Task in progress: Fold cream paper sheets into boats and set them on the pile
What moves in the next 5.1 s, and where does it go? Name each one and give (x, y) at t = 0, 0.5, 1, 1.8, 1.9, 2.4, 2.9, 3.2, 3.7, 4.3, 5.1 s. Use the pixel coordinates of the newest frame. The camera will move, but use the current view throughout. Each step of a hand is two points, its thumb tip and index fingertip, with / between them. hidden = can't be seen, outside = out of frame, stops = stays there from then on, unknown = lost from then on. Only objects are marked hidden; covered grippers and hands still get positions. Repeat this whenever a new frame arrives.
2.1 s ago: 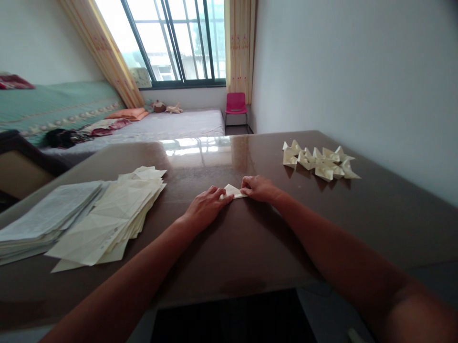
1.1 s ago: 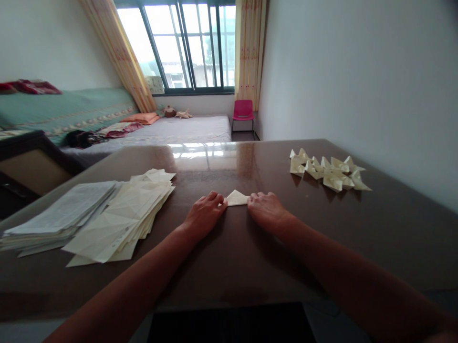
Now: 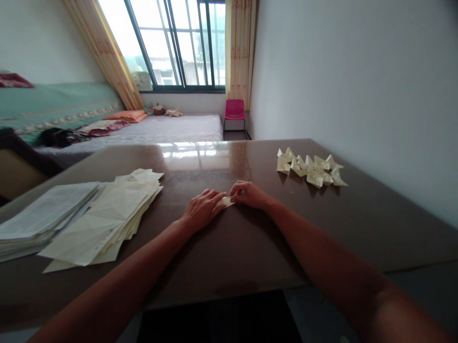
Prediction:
left hand: (224, 205)/(227, 195) (225, 211)/(232, 206) (226, 211)/(232, 207) (219, 203)/(226, 193) (221, 203)/(225, 191) (223, 205)/(225, 191) (226, 208)/(228, 193) (226, 207)/(229, 194) (225, 207)/(229, 202) (218, 209)/(225, 213) (228, 218)/(225, 207)
right hand: (232, 201)/(231, 198) (235, 200)/(237, 196) (238, 202)/(233, 204) (235, 199)/(234, 194) (235, 199)/(235, 198) (233, 201)/(234, 199) (232, 203)/(232, 201) (232, 202)/(234, 205) (231, 198)/(235, 210) (235, 189)/(236, 192) (231, 202)/(228, 204)

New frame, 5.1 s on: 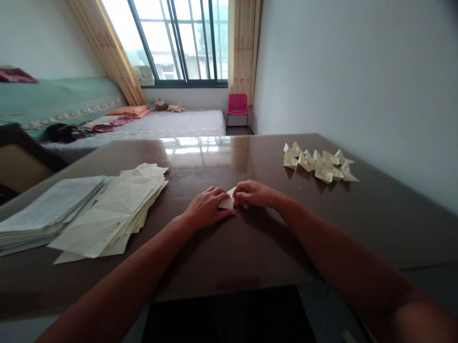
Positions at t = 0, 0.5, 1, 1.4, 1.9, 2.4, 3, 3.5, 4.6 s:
left hand: (234, 213)/(231, 201) (230, 206)/(231, 201) (231, 208)/(237, 195) (229, 207)/(233, 191) (232, 205)/(233, 191) (226, 198)/(231, 187) (226, 198)/(231, 186) (226, 197)/(236, 186) (231, 205)/(232, 197)
right hand: (237, 196)/(234, 199) (245, 188)/(241, 190) (244, 188)/(237, 189) (245, 188)/(238, 190) (243, 189)/(236, 189) (245, 189)/(234, 189) (245, 193)/(233, 189) (247, 193)/(230, 192) (238, 189)/(233, 190)

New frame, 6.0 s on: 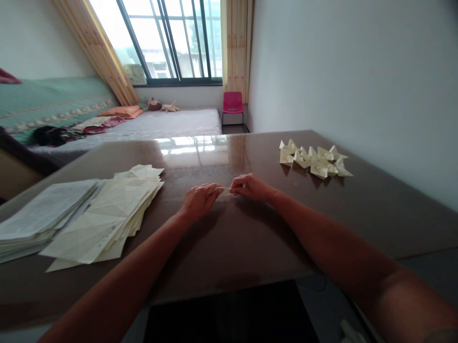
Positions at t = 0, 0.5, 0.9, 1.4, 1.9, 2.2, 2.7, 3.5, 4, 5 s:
folded cream paper sheet: (225, 193) (227, 194) (230, 197) (225, 197) (230, 199) (237, 204) (223, 178) (229, 189) stops
left hand: (222, 191)/(224, 191) (226, 202)/(229, 194) (224, 202)/(229, 201) (209, 200)/(213, 190) (214, 194)/(221, 192) (219, 199)/(227, 197) (218, 185)/(219, 174) (225, 189)/(226, 173) stops
right hand: (232, 191)/(233, 193) (235, 187)/(238, 190) (238, 188)/(231, 187) (234, 196)/(233, 192) (236, 192)/(236, 193) (233, 197)/(229, 199) (229, 182)/(226, 184) (225, 198)/(221, 180) stops

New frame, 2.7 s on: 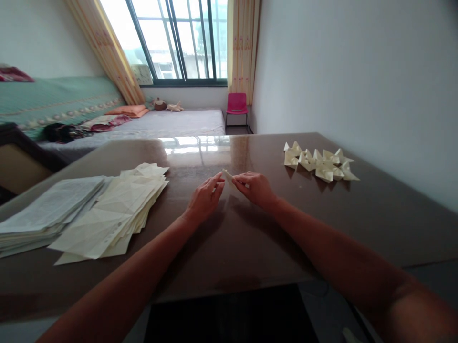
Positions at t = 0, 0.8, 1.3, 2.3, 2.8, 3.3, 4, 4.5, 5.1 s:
folded cream paper sheet: (228, 178) (233, 189) (233, 190) (233, 191) (231, 187) (231, 191) (232, 198) (237, 198) (238, 199)
left hand: (223, 185)/(224, 174) (229, 190)/(231, 173) (229, 191)/(232, 172) (229, 192)/(232, 173) (228, 193)/(231, 171) (227, 191)/(231, 181) (221, 199)/(225, 200) (226, 201)/(230, 199) (226, 201)/(226, 203)
right hand: (233, 183)/(231, 184) (230, 198)/(226, 181) (231, 198)/(225, 181) (231, 199)/(224, 181) (233, 190)/(225, 178) (231, 186)/(224, 178) (242, 199)/(235, 201) (237, 187)/(236, 189) (234, 187)/(238, 191)

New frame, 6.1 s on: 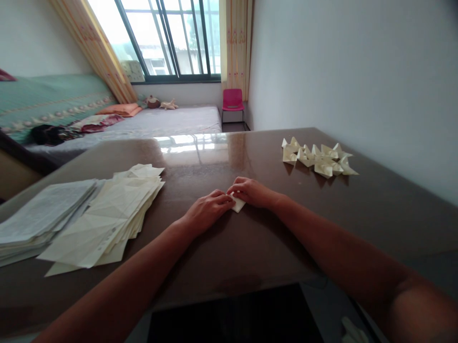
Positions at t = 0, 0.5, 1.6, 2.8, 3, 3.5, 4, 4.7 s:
folded cream paper sheet: (237, 202) (236, 200) (236, 199) (235, 199) (236, 199) (233, 201) (227, 188) (232, 196)
left hand: (230, 210)/(237, 206) (231, 205)/(234, 205) (226, 194)/(229, 190) (222, 205)/(226, 202) (222, 204)/(225, 203) (221, 200)/(223, 198) (220, 189)/(219, 190) (223, 200)/(229, 199)
right hand: (236, 192)/(230, 193) (247, 203)/(239, 204) (240, 193)/(240, 190) (252, 202)/(250, 204) (243, 194)/(247, 195) (234, 194)/(235, 188) (228, 193)/(231, 182) (242, 195)/(239, 196)

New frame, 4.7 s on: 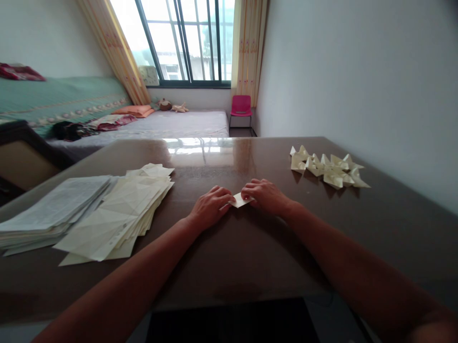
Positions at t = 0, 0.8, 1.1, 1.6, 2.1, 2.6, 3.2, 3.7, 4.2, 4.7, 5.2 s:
left hand: (231, 204)/(236, 204) (234, 198)/(237, 195) (234, 198)/(240, 192) (233, 206)/(243, 201) (230, 207)/(237, 205) (226, 205)/(236, 203) (232, 197)/(235, 191) (232, 195)/(236, 190) (232, 196)/(237, 192) (233, 196)/(237, 192) (239, 199)/(240, 191)
right hand: (250, 201)/(246, 201) (250, 198)/(249, 196) (249, 198)/(247, 192) (248, 200)/(244, 200) (257, 213)/(255, 215) (243, 201)/(237, 190) (234, 202)/(233, 191) (233, 201)/(230, 192) (230, 200)/(230, 191) (232, 200)/(229, 193) (238, 200)/(228, 184)

